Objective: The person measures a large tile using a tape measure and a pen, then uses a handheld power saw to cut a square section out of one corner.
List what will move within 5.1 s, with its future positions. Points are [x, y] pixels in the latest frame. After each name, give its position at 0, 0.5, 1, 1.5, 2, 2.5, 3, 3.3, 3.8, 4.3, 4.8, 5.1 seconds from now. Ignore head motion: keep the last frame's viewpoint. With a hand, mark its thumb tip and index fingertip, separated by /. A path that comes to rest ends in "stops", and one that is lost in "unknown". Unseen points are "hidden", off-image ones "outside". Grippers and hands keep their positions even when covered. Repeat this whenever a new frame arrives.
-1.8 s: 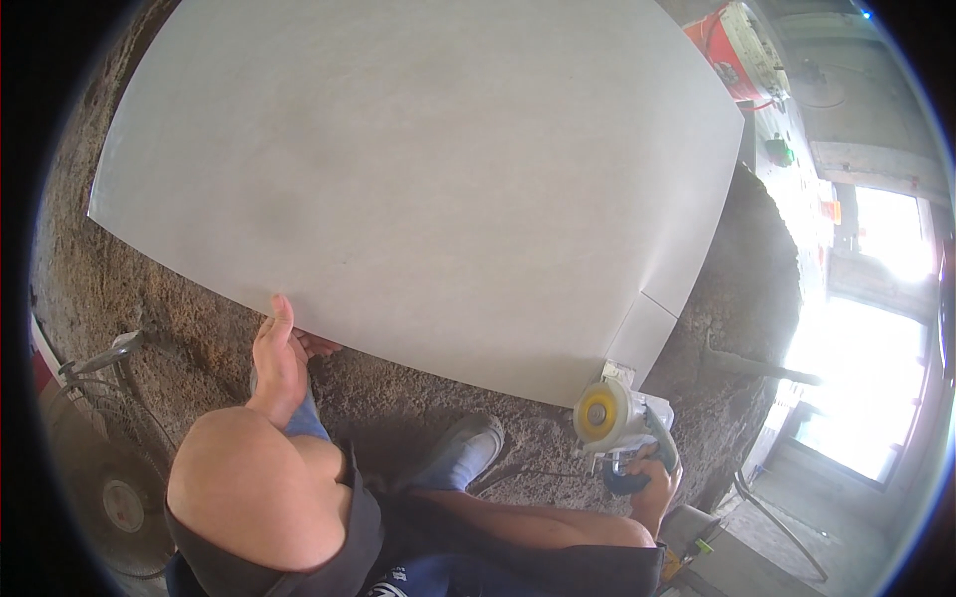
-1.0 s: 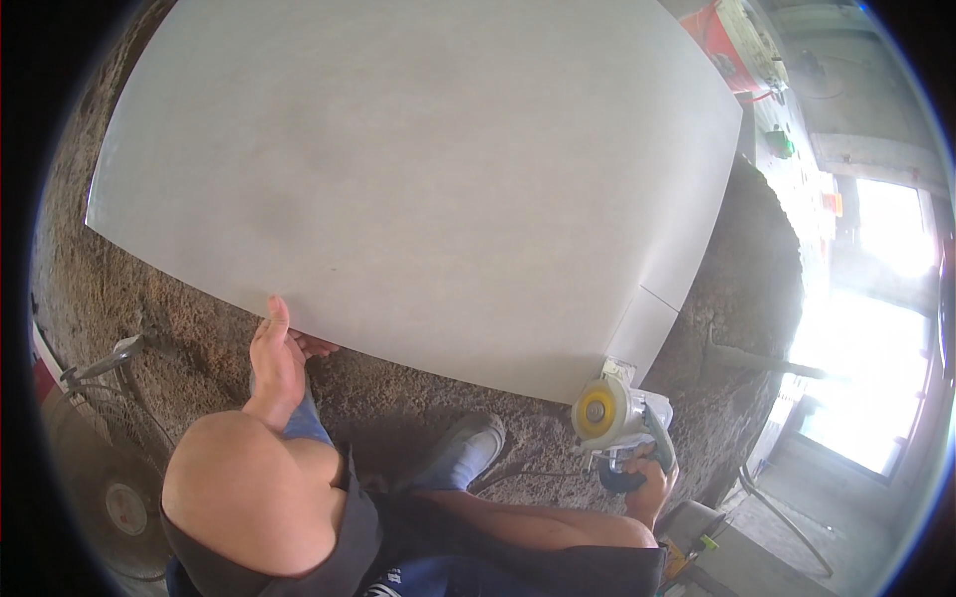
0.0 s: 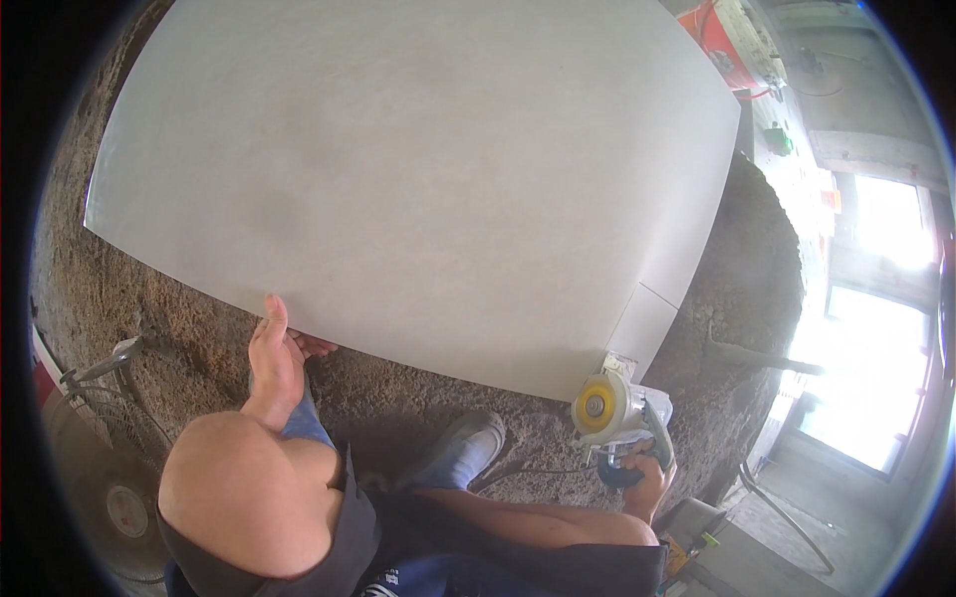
handheld power saw with yellow blade: [621, 418] [620, 416] [626, 412] [631, 405] [635, 399] [638, 392] [642, 383] [644, 372] [652, 353] [652, 346] stops
left hand: [268, 292]/[308, 305] [268, 288]/[309, 301] [268, 288]/[309, 300] [267, 288]/[309, 303] [267, 290]/[309, 305] [267, 291]/[309, 304] [269, 295]/[311, 306] [270, 298]/[311, 311] [271, 302]/[309, 310] [271, 307]/[310, 318] stops
right hand: [643, 460]/[645, 446] [642, 461]/[642, 447] [646, 457]/[647, 442] [651, 451]/[653, 435] [656, 445]/[658, 428] [658, 437]/[661, 421] [660, 429]/[664, 413] [662, 417]/[667, 402] [669, 400]/[674, 386] [673, 391]/[676, 378] stops

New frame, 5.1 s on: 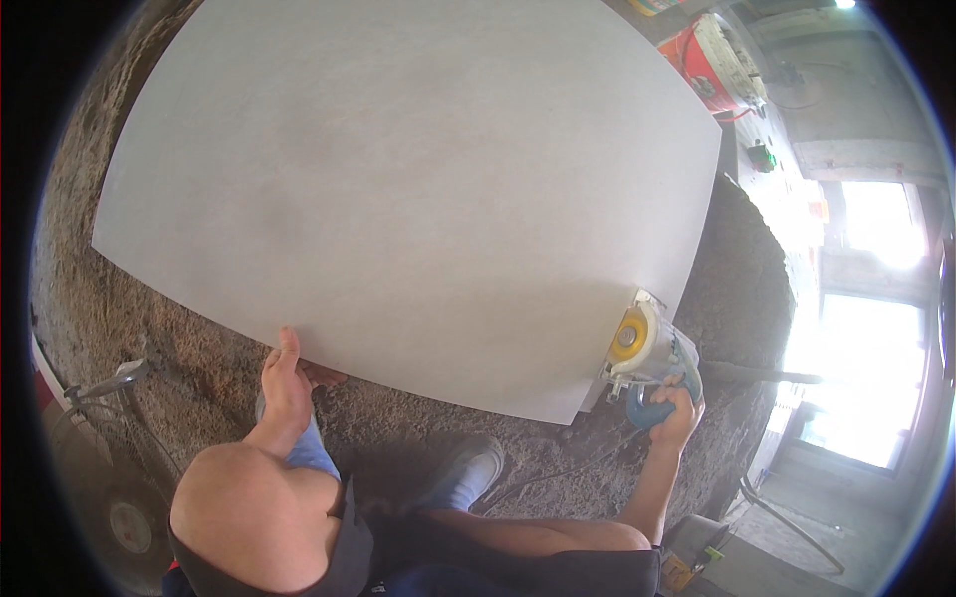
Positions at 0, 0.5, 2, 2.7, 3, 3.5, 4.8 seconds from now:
handheld power saw with yellow blade: [648, 352] [671, 408] [625, 420] [619, 406] [615, 405] [608, 404] [639, 478]
large light grey tile: [414, 197] [451, 161] [494, 166] [476, 168] [482, 165] [475, 160] [454, 158]
left hand: [282, 326]/[318, 338] [278, 322]/[310, 325] [259, 315]/[289, 312] [236, 337]/[266, 330] [241, 343]/[271, 335] [246, 342]/[277, 336] [227, 305]/[259, 307]
right hand: [672, 392]/[674, 379] [695, 454]/[696, 437] [643, 447]/[636, 452] [642, 423]/[636, 432] [640, 421]/[635, 430] [631, 419]/[627, 431] [654, 509]/[653, 504]

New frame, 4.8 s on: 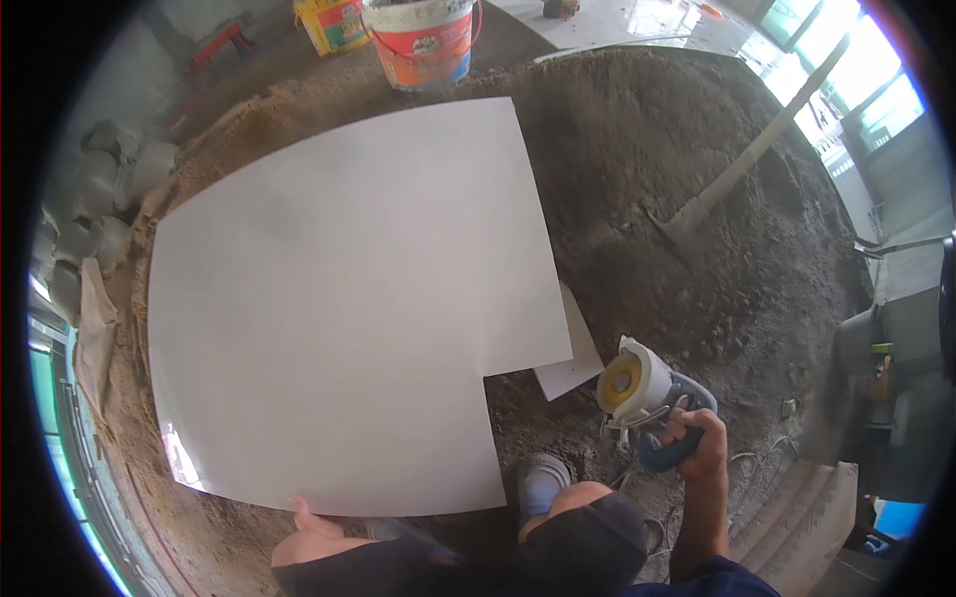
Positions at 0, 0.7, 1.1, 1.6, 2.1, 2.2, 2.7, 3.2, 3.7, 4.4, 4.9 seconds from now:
handheld power saw with yellow blade: [648, 397] [639, 368] [644, 371] [650, 384] [650, 366] [654, 365] [674, 354] [700, 379] [662, 190] [611, 152] [603, 149]
large light grey tile: [336, 310] [367, 321] [360, 311] [353, 311] [344, 315] [348, 310] [416, 287] [447, 276] [369, 291] [386, 288] [386, 288]
left hand: [296, 488]/[318, 477] [311, 496]/[327, 484] [315, 497]/[327, 487] [334, 483]/[353, 476] [318, 461]/[339, 460] [307, 461]/[327, 465] [401, 238]/[423, 222] [533, 221]/[557, 217] [286, 246]/[261, 238] [294, 249]/[268, 236] unknown
right hand: [694, 412]/[689, 409] [672, 408]/[670, 389] [680, 404]/[678, 389] [692, 405]/[687, 391] [687, 397]/[685, 379] [686, 397]/[685, 380] [702, 396]/[699, 377] [730, 413]/[719, 397] [684, 224]/[674, 203] [623, 168]/[623, 161] [619, 166]/[620, 157]

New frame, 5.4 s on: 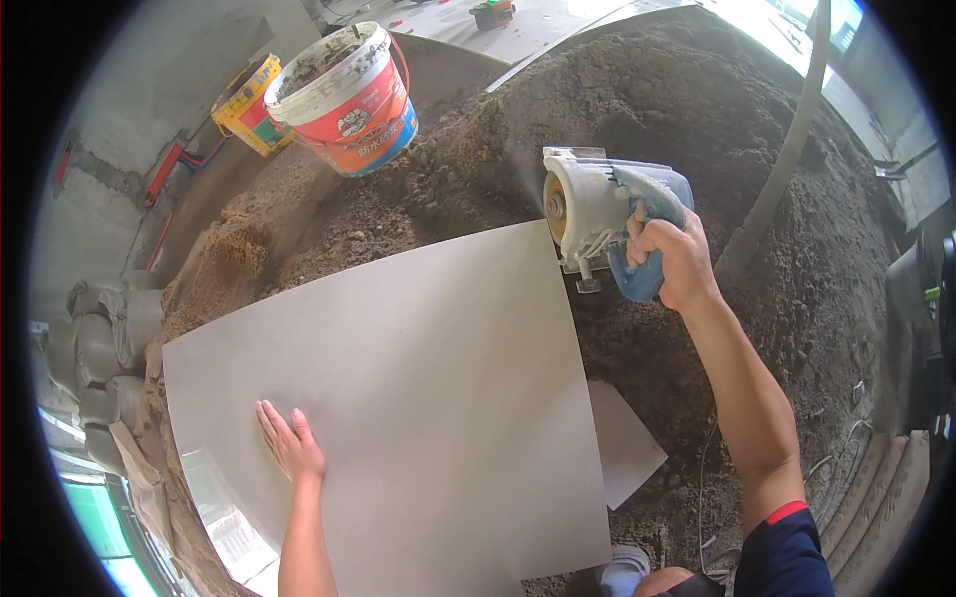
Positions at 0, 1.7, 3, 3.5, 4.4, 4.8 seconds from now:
handheld power saw with yellow blade: [612, 213] [602, 229] [624, 310] [638, 370] [663, 491] [661, 514]
right hand: [644, 236]/[641, 218] [644, 243]/[645, 234] [672, 334]/[667, 316] [693, 401]/[686, 374] [698, 525]/[693, 509] [695, 546]/[690, 531]

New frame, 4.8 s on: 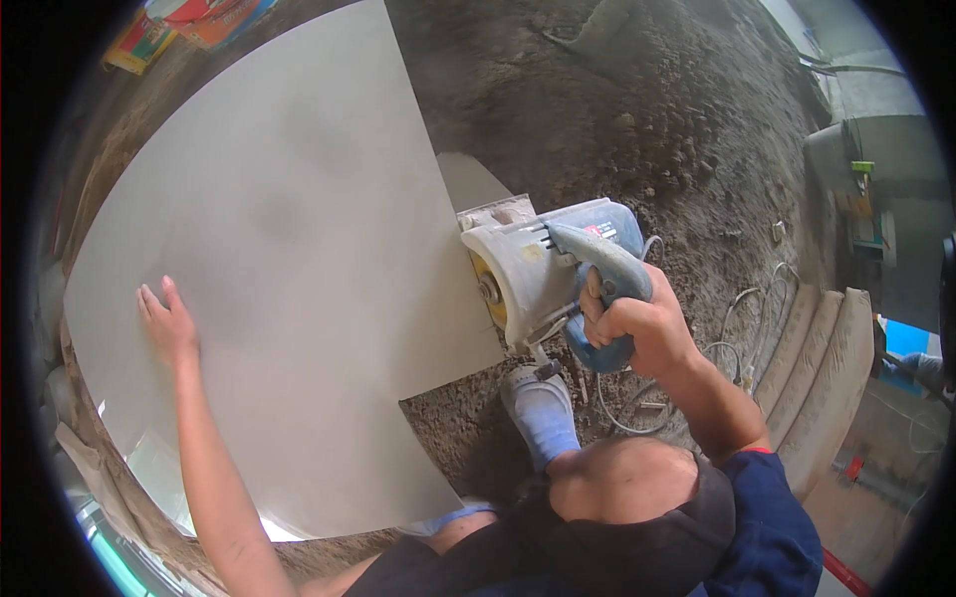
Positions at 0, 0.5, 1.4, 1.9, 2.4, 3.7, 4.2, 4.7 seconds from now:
handheld power saw with yellow blade: [551, 275] [561, 296] [569, 330] [596, 350] [599, 350] [585, 364] [588, 367] [595, 365]
left hand: [165, 279]/[140, 285] [168, 279]/[143, 284] [169, 278]/[142, 284] [258, 312]/[246, 308] [532, 422]/[502, 428] [549, 424]/[517, 430] [552, 425]/[516, 431] [559, 426]/[525, 439]
right hand: [611, 321]/[598, 300] [621, 350]/[612, 323] [628, 378]/[618, 353] [654, 405]/[647, 388] [652, 417]/[648, 399] [647, 427]/[638, 398] [647, 426]/[642, 401] [652, 425]/[646, 402]

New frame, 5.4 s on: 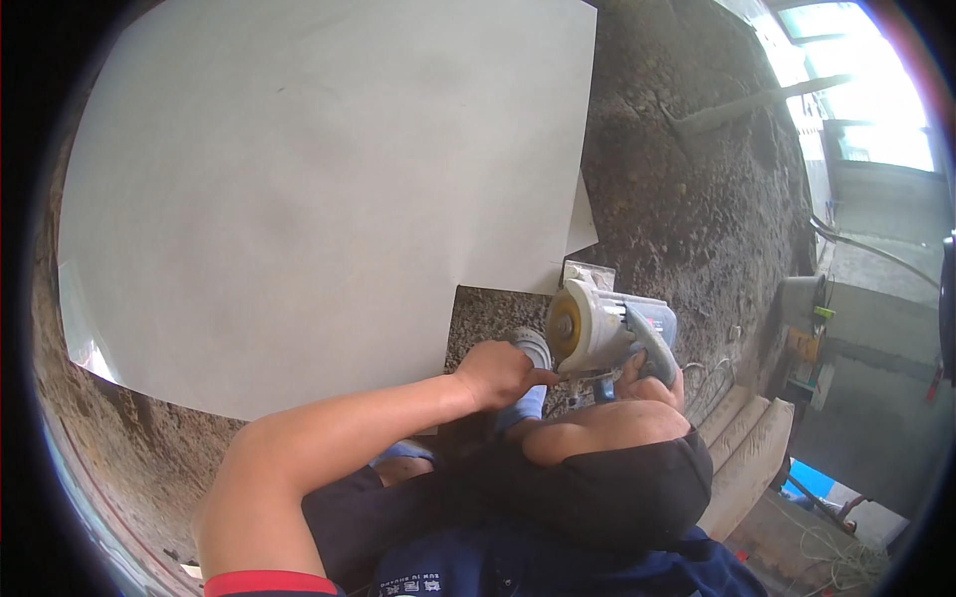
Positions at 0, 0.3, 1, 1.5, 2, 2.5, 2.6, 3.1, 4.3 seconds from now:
right hand: [636, 369]/[635, 358] [638, 379]/[638, 361] [640, 373]/[635, 372] [639, 387]/[639, 367] [641, 389]/[641, 366] stops

